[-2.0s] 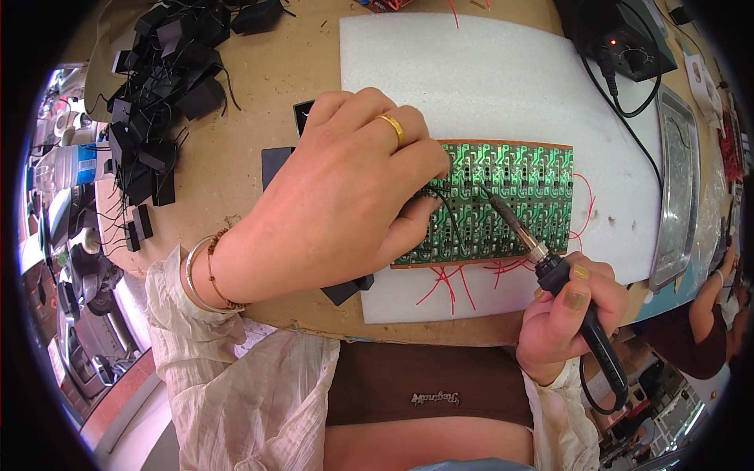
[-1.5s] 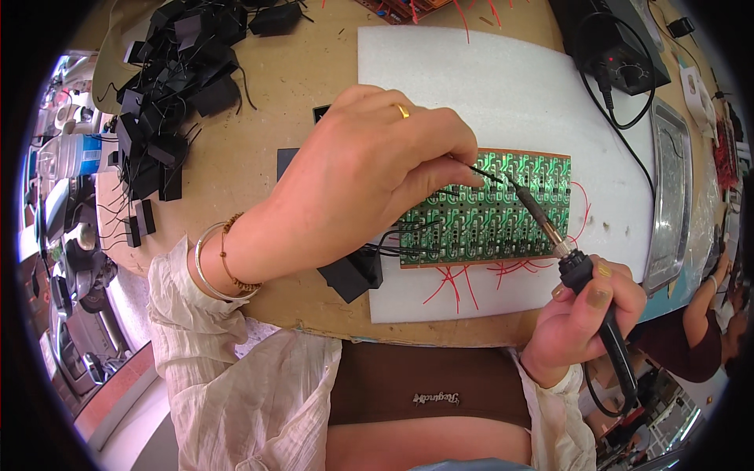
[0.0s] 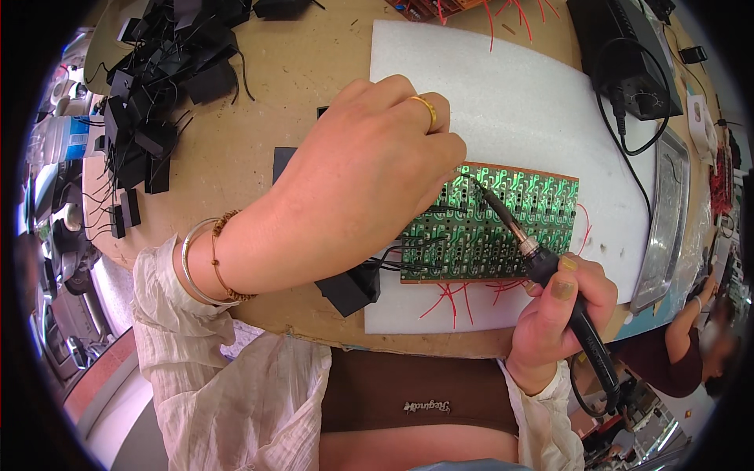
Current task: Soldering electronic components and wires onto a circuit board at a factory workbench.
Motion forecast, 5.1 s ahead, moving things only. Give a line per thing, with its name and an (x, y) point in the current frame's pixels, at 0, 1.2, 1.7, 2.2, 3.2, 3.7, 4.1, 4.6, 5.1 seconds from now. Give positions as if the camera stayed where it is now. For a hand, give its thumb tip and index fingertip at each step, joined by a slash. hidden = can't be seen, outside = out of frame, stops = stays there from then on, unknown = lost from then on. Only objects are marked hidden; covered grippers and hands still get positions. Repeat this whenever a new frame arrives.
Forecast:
soldering iron: (541, 265) (546, 269) (542, 268) (548, 268) (571, 281) (577, 308) (575, 310) (573, 307) (595, 311)
black box capacitor with wires: (210, 82) (210, 82) (210, 82) (210, 82) (210, 82) (210, 82) (210, 82) (222, 115) hidden
left hand: (435, 175)/(438, 164) (433, 175)/(434, 163) (434, 175)/(435, 163) (434, 175)/(435, 163) (397, 72)/(375, 44) (238, 163)/(204, 151) (231, 171)/(187, 161) (236, 96)/(231, 79) (425, 71)/(442, 67)
right hand: (538, 283)/(561, 265) (545, 291)/(567, 269) (541, 287)/(562, 266) (548, 291)/(570, 264) (581, 304)/(590, 279) (592, 336)/(597, 302) (593, 338)/(595, 304) (588, 333)/(591, 300) (607, 338)/(617, 303)

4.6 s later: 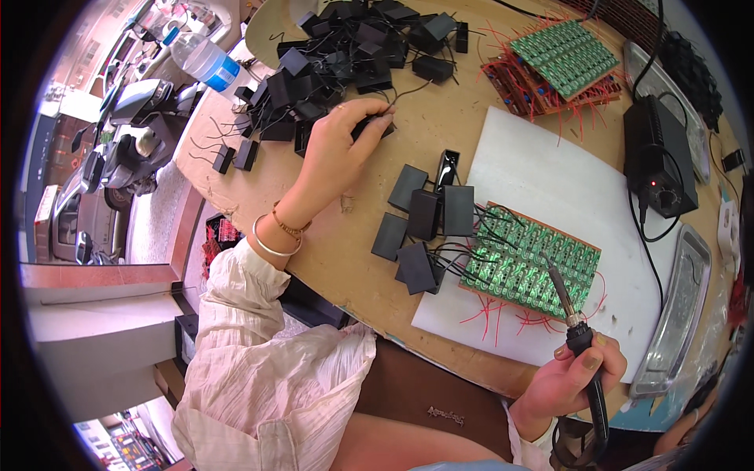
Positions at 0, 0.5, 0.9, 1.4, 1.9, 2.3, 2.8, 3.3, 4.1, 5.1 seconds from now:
soldering iron: (580, 338) (597, 341) (598, 336) (578, 335) (563, 331) (564, 330) (563, 331) (563, 328) (571, 334) (575, 333)
left hand: (388, 118)/(385, 105) (518, 145)/(526, 146) (511, 226)/(520, 219) (510, 238)/(516, 230) (511, 237)/(517, 231) (510, 239)/(515, 233) (508, 238)/(512, 232) (509, 237)/(513, 231) (509, 236)/(514, 232) (519, 201)/(528, 190)
right hand: (589, 356)/(595, 340) (604, 360)/(616, 342) (608, 354)/(618, 339) (584, 348)/(598, 338) (561, 347)/(581, 334) (561, 346)/(581, 330) (565, 346)/(582, 332) (563, 344)/(582, 325) (582, 348)/(592, 337) (584, 345)/(595, 335)

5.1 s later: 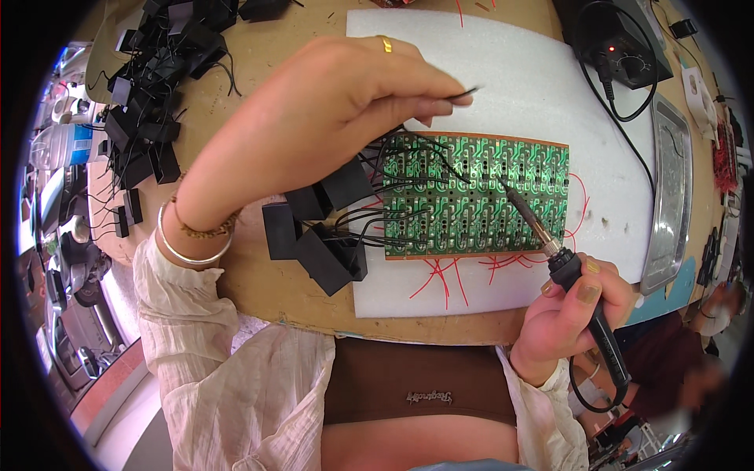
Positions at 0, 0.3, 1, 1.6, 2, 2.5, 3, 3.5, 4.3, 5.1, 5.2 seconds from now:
soldering iron: (565, 268) (566, 258) (565, 229) (552, 230) (551, 231) (560, 237) (567, 244) (576, 242) (580, 261) (600, 263) (601, 269)
black box capacitor with wires: hidden hidden hidden hidden hidden hidden (204, 60) (204, 60) (240, 78) (438, 47) (438, 51)
left hand: (427, 118)/(435, 98) (442, 130)/(438, 121) (437, 147)/(439, 141) (436, 147)/(438, 141) (430, 143)/(430, 141) (431, 143)/(433, 140) (435, 145)/(434, 140) (450, 131)/(449, 115) (249, 49)/(259, 49) (468, 148)/(470, 148) (461, 155)/(469, 155)
right hand: (581, 286)/(591, 263) (584, 278)/(592, 253) (577, 247)/(593, 228) (559, 244)/(578, 230) (556, 245)/(575, 231) (570, 255)/(585, 234) (578, 265)/(591, 243) (594, 252)/(593, 246) (586, 277)/(598, 263) (614, 285)/(621, 263) (618, 289)/(622, 267)

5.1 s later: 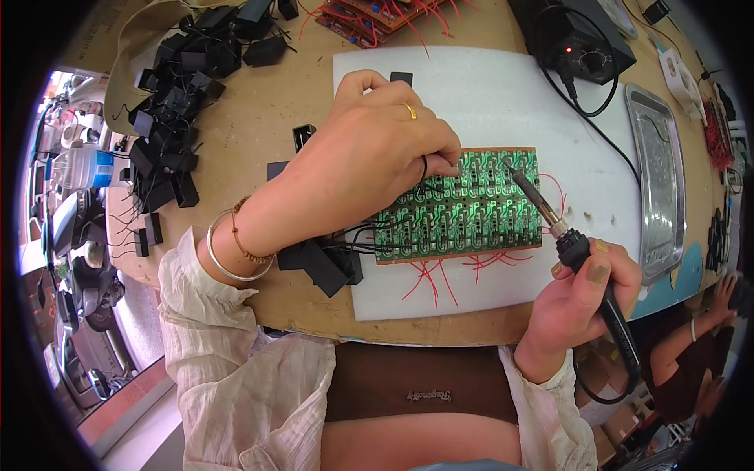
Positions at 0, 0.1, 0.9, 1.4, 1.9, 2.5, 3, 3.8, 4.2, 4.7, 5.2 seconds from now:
soldering iron: (574, 250) (576, 255) (540, 260) (539, 260) (540, 259) (541, 261) (553, 261) (558, 252) (550, 237) (538, 231) (536, 229)
black box capacitor with wires: (401, 81) (402, 84) (403, 96) (404, 96) (405, 96) (405, 96) (404, 96) (393, 91) (386, 85) (399, 86) (406, 87)
left hand: (439, 163)/(441, 163) (436, 170)/(441, 168) (426, 190)/(444, 185) (425, 191)/(442, 190) (425, 193)/(444, 190) (426, 190)/(442, 190) (420, 190)/(442, 189) (435, 172)/(443, 160) (426, 161)/(435, 156) (428, 165)/(437, 163) (443, 166)/(455, 155)
right hand: (589, 266)/(598, 248) (593, 271)/(600, 251) (544, 274)/(563, 255) (542, 277)/(562, 256) (545, 274)/(565, 254) (566, 265)/(559, 269) (568, 274)/(578, 254) (573, 260)/(581, 250) (557, 251)/(576, 234) (540, 245)/(561, 227) (535, 243)/(558, 226)

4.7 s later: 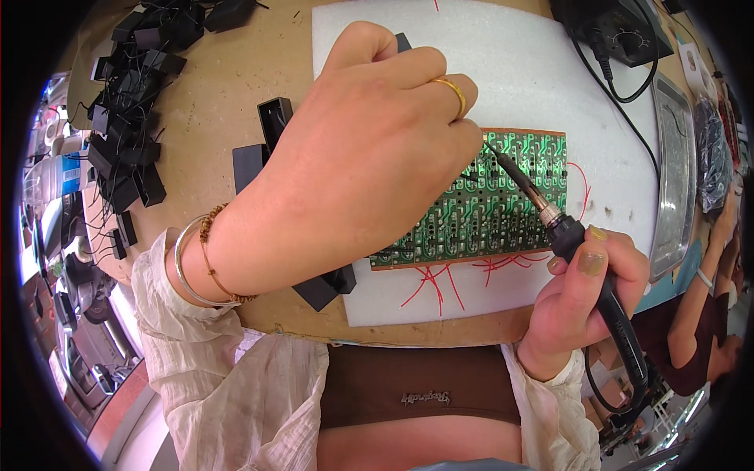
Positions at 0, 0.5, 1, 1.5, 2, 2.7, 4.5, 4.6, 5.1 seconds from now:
soldering iron: (565, 237) (563, 235) (561, 232) (567, 237) (589, 245) (593, 246) (594, 262) (580, 259) (571, 269)
black box capacitor with wires: (402, 44) (412, 44) hidden hidden hidden (402, 69) hidden hidden hidden
black box capacitor with wires: (230, 14) (230, 14) (230, 14) (230, 14) (230, 14) hidden (377, 64) (367, 70) (369, 72)
left hand: (436, 146)/(448, 145) (458, 151)/(474, 137) (435, 147)/(443, 136) (436, 148)/(442, 135) (435, 149)/(443, 135) outside (448, 181)/(477, 177) (442, 182)/(467, 179) (438, 184)/(468, 184)
right hand: (567, 256)/(591, 233) (562, 253)/(587, 233) (564, 249)/(585, 232) (582, 254)/(597, 233) (608, 266)/(617, 240) (611, 259)/(609, 249) (603, 273)/(613, 260) (584, 273)/(603, 257) (567, 287)/(593, 267)

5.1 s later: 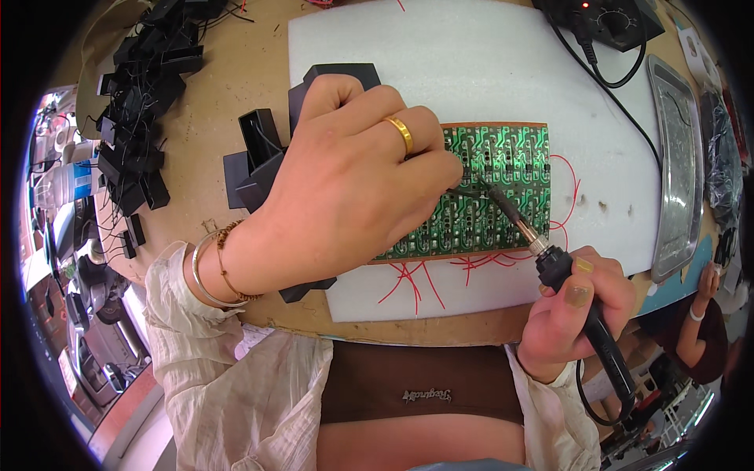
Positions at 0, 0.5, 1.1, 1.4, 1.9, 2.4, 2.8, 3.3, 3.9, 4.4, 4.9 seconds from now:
soldering iron: (555, 267) (555, 268) (557, 266) (559, 267) (563, 271) (571, 273) (575, 266) (608, 251) (566, 236) (557, 229) (559, 229)
black box capacitor with wires: (343, 78) (343, 78) (343, 77) (343, 77) (343, 77) (344, 79) (341, 74) hidden hidden hidden (323, 76)
left hand: (412, 183)/(439, 180) (410, 184)/(439, 181) (407, 185)/(438, 181) (407, 185)/(439, 181) (406, 186)/(437, 181) (416, 187)/(438, 182) (434, 167)/(462, 146) (433, 136)/(442, 128) (430, 148)/(436, 143) (419, 149)/(430, 145) (420, 154)/(428, 147)
right hand: (549, 287)/(580, 265) (551, 288)/(581, 263) (557, 287)/(579, 259) (565, 289)/(583, 261) (571, 294)/(592, 265) (580, 295)/(597, 268) (589, 283)/(600, 260) (622, 271)/(631, 251) (574, 252)/(591, 235) (572, 240)/(581, 234) (565, 244)/(583, 229)

